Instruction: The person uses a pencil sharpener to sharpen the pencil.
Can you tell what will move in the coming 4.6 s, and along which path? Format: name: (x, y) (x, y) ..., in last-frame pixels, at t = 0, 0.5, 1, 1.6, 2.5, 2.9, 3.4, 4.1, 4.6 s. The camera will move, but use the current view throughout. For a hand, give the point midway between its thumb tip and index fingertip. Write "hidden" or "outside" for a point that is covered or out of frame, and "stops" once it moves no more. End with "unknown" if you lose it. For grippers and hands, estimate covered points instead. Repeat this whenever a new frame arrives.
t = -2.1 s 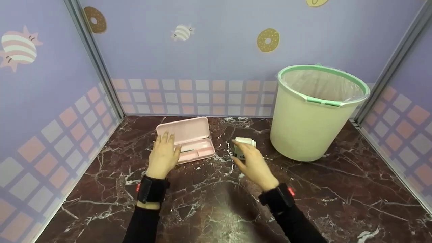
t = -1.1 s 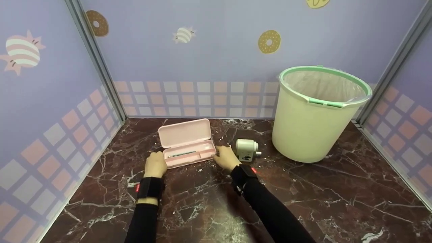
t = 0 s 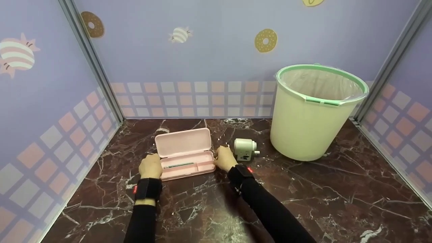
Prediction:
pink pencil case: (186, 154) (185, 160) (187, 167) (188, 177) stops
teal pencil: (180, 165) (180, 171) (181, 177) (181, 188) stops
left hand: (155, 160) (155, 165) (156, 168) (156, 180) (158, 180) (157, 180) (159, 179) (195, 178) (179, 184)

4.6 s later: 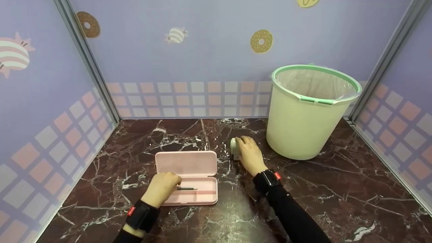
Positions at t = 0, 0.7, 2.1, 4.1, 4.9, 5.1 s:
teal pencil: (179, 189) hidden (186, 179) (220, 175) stops
white hand-crank pencil sharpener: (240, 148) (240, 149) (245, 156) (248, 178) stops
left hand: (175, 184) (174, 186) (180, 181) (212, 172) stops
right hand: (236, 144) (235, 143) (241, 151) (245, 169) stops

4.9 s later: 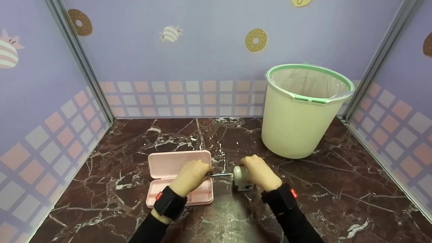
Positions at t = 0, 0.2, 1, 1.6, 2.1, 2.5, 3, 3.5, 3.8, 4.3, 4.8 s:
teal pencil: (215, 175) (216, 175) (218, 174) (223, 174) stops
left hand: (207, 173) (207, 173) (214, 171) (220, 171) (221, 170) (222, 170) (230, 173) (240, 174) (246, 172) stops
right hand: (242, 168) (242, 168) (241, 169) (241, 168) (242, 168) (243, 169) (242, 170) (250, 170) (258, 176) (258, 177) (260, 181)

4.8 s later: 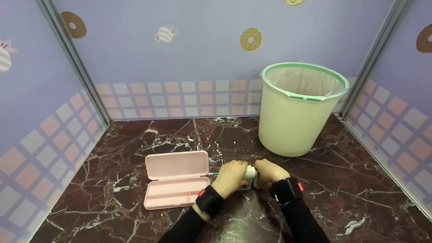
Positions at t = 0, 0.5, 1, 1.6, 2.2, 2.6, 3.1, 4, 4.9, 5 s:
right hand: (257, 180) (258, 182) (262, 185) (262, 181) (258, 171) (258, 164) (256, 164) (255, 156) (254, 167) (254, 169)

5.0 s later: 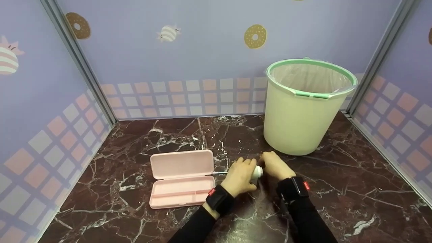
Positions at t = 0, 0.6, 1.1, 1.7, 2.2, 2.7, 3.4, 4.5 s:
right hand: (260, 168) (262, 174) (262, 179) (264, 185) (268, 183) (267, 181) (267, 178) (264, 171)

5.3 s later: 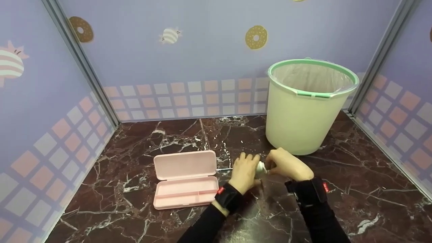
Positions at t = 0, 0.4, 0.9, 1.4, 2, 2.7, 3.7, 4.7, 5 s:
right hand: (266, 171) (265, 165) (263, 156) (262, 152) (261, 151) (260, 151) (263, 165) (268, 179) (267, 172)

